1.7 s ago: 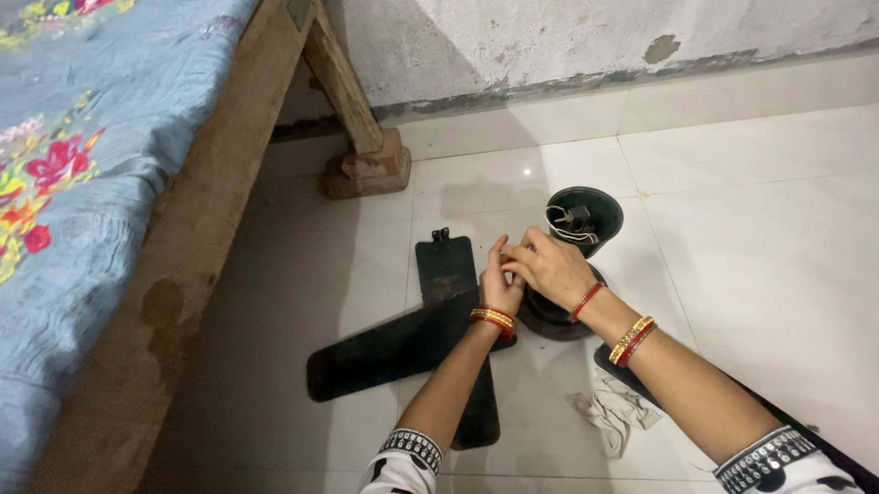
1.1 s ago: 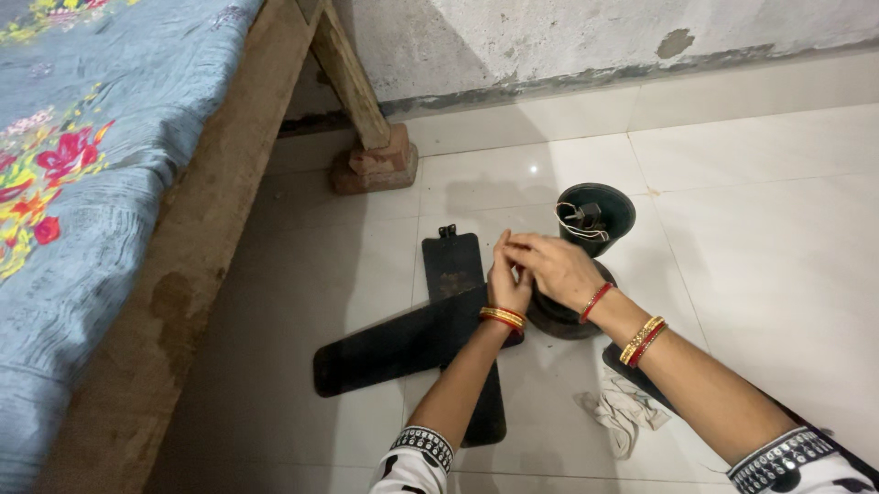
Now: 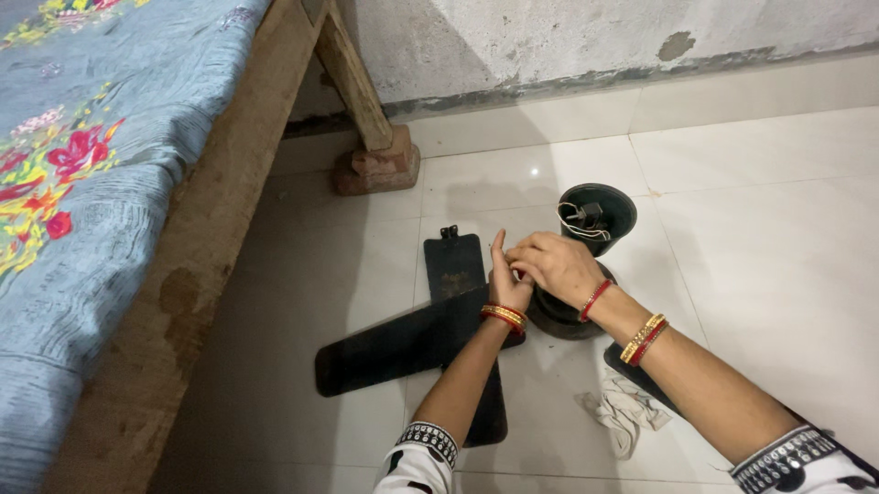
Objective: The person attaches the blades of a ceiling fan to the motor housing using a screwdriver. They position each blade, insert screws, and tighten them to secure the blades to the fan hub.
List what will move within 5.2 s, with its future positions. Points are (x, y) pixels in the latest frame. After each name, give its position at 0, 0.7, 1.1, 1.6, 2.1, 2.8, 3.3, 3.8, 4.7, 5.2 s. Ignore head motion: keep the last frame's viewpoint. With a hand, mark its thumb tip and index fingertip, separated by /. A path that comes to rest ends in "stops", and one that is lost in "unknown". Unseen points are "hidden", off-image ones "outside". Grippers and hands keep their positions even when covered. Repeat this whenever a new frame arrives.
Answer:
left hand: (531, 272)/(499, 233) (532, 274)/(513, 237) (529, 275)/(512, 243) (530, 278)/(515, 246) (530, 278)/(517, 253) (532, 341)/(511, 298) stops
right hand: (525, 263)/(510, 251) (522, 266)/(513, 251) (516, 272)/(510, 255) (518, 268)/(509, 254) (519, 276)/(502, 253) (530, 281)/(520, 256) (536, 278)/(527, 252) (534, 276)/(529, 252) (534, 269)/(519, 236) (530, 273)/(507, 244)

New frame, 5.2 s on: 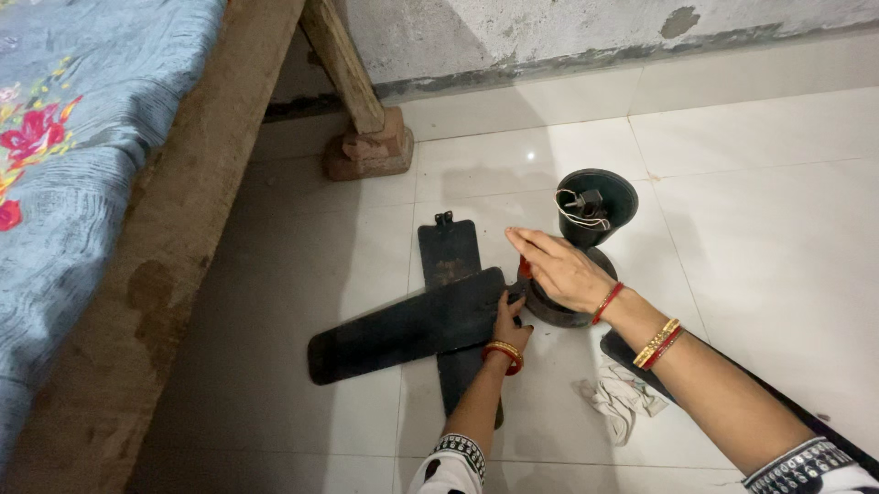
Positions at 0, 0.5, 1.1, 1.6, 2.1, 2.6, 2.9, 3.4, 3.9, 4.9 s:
black fan blade: (459, 321) (459, 321) (459, 321) (459, 321) (459, 321) (455, 321) (460, 322) (480, 357) (534, 385) (574, 399)
red-handled screwdriver: (525, 270) (520, 272) (514, 267) (512, 308) (570, 403) (619, 435) stops
left hand: (532, 328)/(504, 289) (532, 329)/(504, 290) (521, 340)/(506, 303) (491, 346)/(491, 336) (460, 356)/(438, 352) (452, 335)/(436, 313) (454, 344)/(438, 331) (474, 391)/(469, 378) (458, 328)/(441, 327) (472, 340)/(450, 335)
right hand: (531, 264)/(507, 235) (528, 264)/(506, 238) (519, 269)/(514, 246) (532, 272)/(532, 253) (545, 352)/(552, 346) (525, 332)/(517, 314) (509, 342)/(505, 324) (513, 346)/(514, 350) (545, 349)/(542, 350) (573, 366)/(571, 356)

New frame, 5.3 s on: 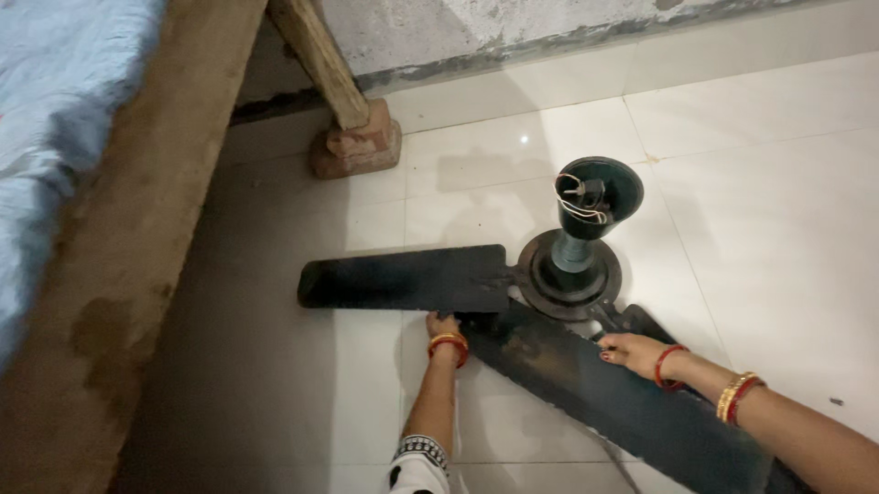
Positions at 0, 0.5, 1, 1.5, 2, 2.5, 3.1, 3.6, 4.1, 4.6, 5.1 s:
black fan blade: (618, 398) (727, 378) (821, 264) (838, 271) (826, 275) (778, 298) (750, 290) (757, 286) (755, 284) (746, 274) (746, 274)
crumpled white cloth: (638, 390) (638, 390) (638, 390) (638, 390) (638, 390) (638, 390) (638, 390) (638, 390) (638, 390) (638, 390) (635, 349)
left hand: (451, 306)/(439, 300) (519, 321)/(522, 327) (571, 334)/(569, 331) (564, 328)/(565, 328) (539, 331)/(539, 323) (527, 335)/(525, 315) (608, 465)/(600, 442) (603, 459)/(598, 439) (612, 466)/(618, 438) (555, 370)/(549, 355) (509, 329)/(543, 339)
right hand: (602, 356)/(599, 353) (747, 336)/(733, 333) outside outside/(858, 266) (843, 293)/(821, 276) (799, 324)/(775, 309) (697, 321)/(706, 294) (618, 303)/(616, 267) (612, 281)/(598, 275) (632, 410)/(623, 402) (598, 456)/(596, 417)

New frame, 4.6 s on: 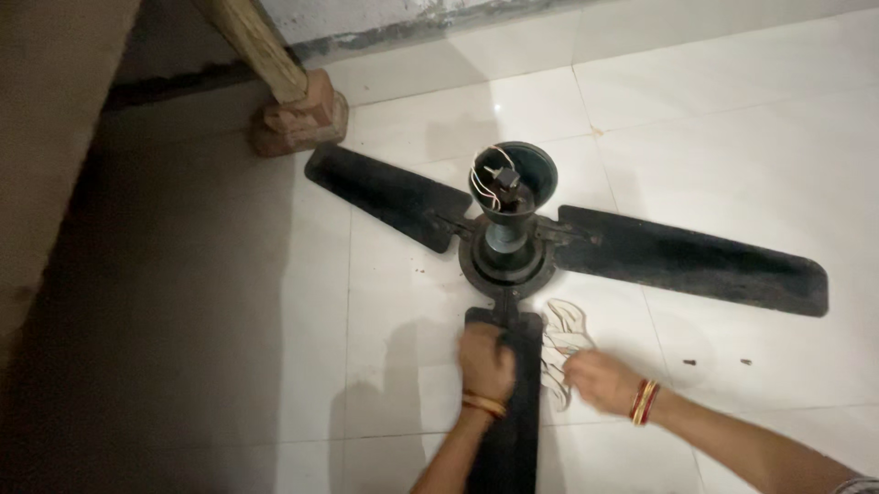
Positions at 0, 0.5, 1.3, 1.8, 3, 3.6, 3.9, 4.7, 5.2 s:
black ceiling fan motor with attached blades: (507, 251) (509, 248) (504, 248) (507, 256) (500, 257) (496, 264) (501, 262) (565, 261) (566, 239)
black fan blade: (689, 261) (689, 261) (689, 261) (689, 261) (694, 231) (681, 224) (681, 224) (713, 224) (697, 257)
red-handled screwdriver: hidden hidden (590, 338) (620, 341) (684, 276) (580, 266) (570, 267) (649, 215) (666, 191)
crumpled white cloth: (566, 343) (568, 337) (615, 293) (609, 297) stops
left hand: (503, 353)/(499, 338) (462, 313)/(497, 321) (500, 330)/(521, 333) (484, 357)/(490, 343) (473, 363)/(480, 342) (461, 265)/(455, 263) (467, 265)/(458, 257) (522, 263)/(504, 238) (581, 246)/(552, 215)
right hand: (577, 390)/(568, 382) (543, 434)/(543, 398) (578, 368)/(583, 337) (621, 340)/(609, 316) (667, 258)/(668, 248) (556, 259)/(556, 261) (550, 259)/(550, 252) (620, 224)/(612, 196) (650, 205)/(654, 195)

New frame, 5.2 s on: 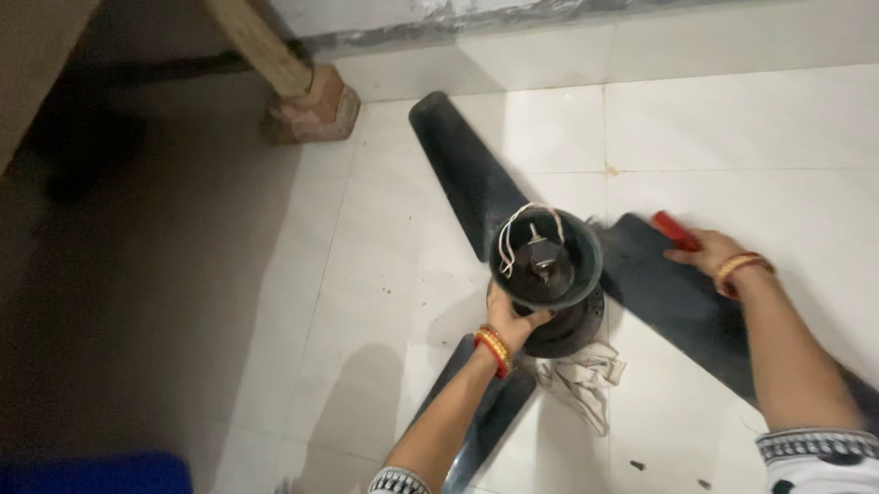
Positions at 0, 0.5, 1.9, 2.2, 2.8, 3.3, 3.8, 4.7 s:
black fan blade: (714, 327) (779, 316) (756, 300) (745, 303) (763, 315) stops
red-handled screwdriver: (689, 242) (701, 260) (681, 255) (646, 312) (629, 391) stops
small dark screw: (637, 465) (637, 465) (637, 465) (637, 465) (637, 465) (637, 465) (637, 465) (660, 400)
small dark screw: (703, 483) (703, 483) (703, 483) (703, 483) (703, 483) (703, 483) (703, 483) (689, 390)
left hand: (556, 313)/(530, 270) (556, 292)/(548, 260) (632, 337)/(636, 343) (557, 344)/(578, 351) (552, 344)/(566, 353) (553, 346)/(565, 352) (644, 445)/(648, 432) (646, 400)/(654, 399)
right hand: (666, 257)/(675, 242) (675, 274)/(682, 263) (657, 265)/(670, 254) (639, 323)/(646, 309) (652, 348)/(648, 346) (668, 333)/(676, 330) (683, 400)/(679, 393) (686, 395)/(686, 387)

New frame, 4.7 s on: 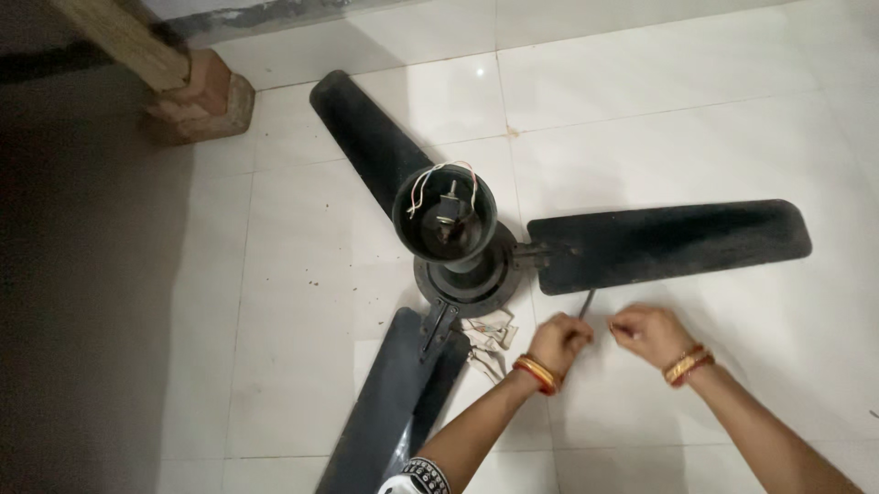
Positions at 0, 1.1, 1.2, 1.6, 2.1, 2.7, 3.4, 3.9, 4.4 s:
black ceiling fan motor with attached blades: (463, 262) (455, 256) (454, 256) (452, 257) (451, 254) (442, 264) (448, 262) stops
black fan blade: (666, 244) (649, 239) (648, 239) (648, 225) (652, 234) (646, 233) (647, 244) stops
small dark screw: (611, 324) (514, 242) (514, 242) (508, 235) (505, 229) (496, 246) (510, 252) (505, 255) (503, 255)
left hand: (579, 341)/(585, 339) (544, 279)/(550, 280) (544, 278)/(550, 278) (544, 273)/(549, 271) (543, 279)/(549, 278) (545, 287)/(549, 285) stops
right hand: (611, 330)/(611, 323) (523, 244)/(517, 238) (521, 243)/(515, 238) (516, 233)/(512, 230) (510, 231)/(510, 227) (505, 247)/(502, 244) (517, 252)/(512, 248) (510, 255)/(507, 252) (512, 254)/(505, 251)

